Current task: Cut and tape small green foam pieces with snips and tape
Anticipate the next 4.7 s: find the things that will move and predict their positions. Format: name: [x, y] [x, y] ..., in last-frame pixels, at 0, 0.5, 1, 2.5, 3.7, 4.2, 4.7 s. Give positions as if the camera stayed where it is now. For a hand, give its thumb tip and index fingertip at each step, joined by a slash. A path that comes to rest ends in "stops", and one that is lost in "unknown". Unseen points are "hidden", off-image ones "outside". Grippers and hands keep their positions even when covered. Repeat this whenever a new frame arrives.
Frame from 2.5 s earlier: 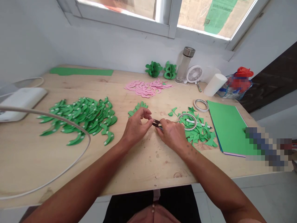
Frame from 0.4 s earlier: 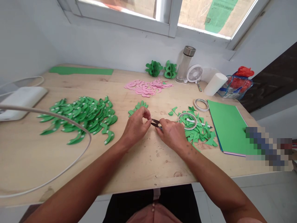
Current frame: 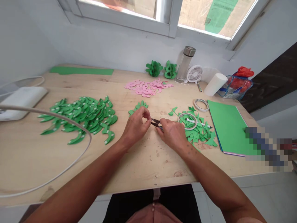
thread snips with blue handle: [158, 124] [159, 123] [161, 122] [187, 120] [192, 128] stops
tiny piece of tape: [150, 121] [150, 120] [151, 118] [152, 115] [157, 120] [159, 121] [161, 122]
left hand: [149, 120]/[150, 119] [149, 119]/[148, 118] [150, 118]/[149, 116] [152, 117]/[148, 114] [156, 121]/[152, 114] [158, 123]/[155, 116] [160, 124]/[156, 117]
right hand: [158, 128]/[161, 126] [159, 127]/[162, 125] [160, 125]/[163, 123] [185, 122]/[189, 121] [162, 121]/[160, 123] [161, 122]/[160, 126] [162, 122]/[162, 126]

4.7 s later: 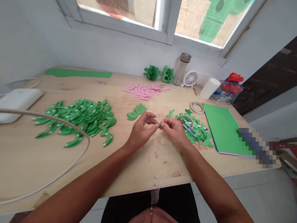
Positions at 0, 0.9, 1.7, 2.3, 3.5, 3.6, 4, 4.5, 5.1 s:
tiny piece of tape: [160, 124] [157, 122] [159, 124] [159, 124] [160, 123] [162, 123] [161, 123] [166, 119] [167, 119]
left hand: [159, 125]/[155, 118] [157, 123]/[155, 118] [159, 125]/[156, 119] [158, 125]/[156, 119] [159, 123]/[157, 118] [159, 122]/[156, 118] [159, 124]/[155, 119] [155, 125]/[158, 120] [155, 128]/[162, 120]
right hand: [161, 123]/[161, 127] [162, 123]/[163, 126] [161, 125]/[161, 128] [161, 125]/[161, 128] [161, 124]/[162, 126] [161, 123]/[162, 126] [161, 123]/[161, 126] [166, 118]/[167, 121] [168, 117]/[168, 120]

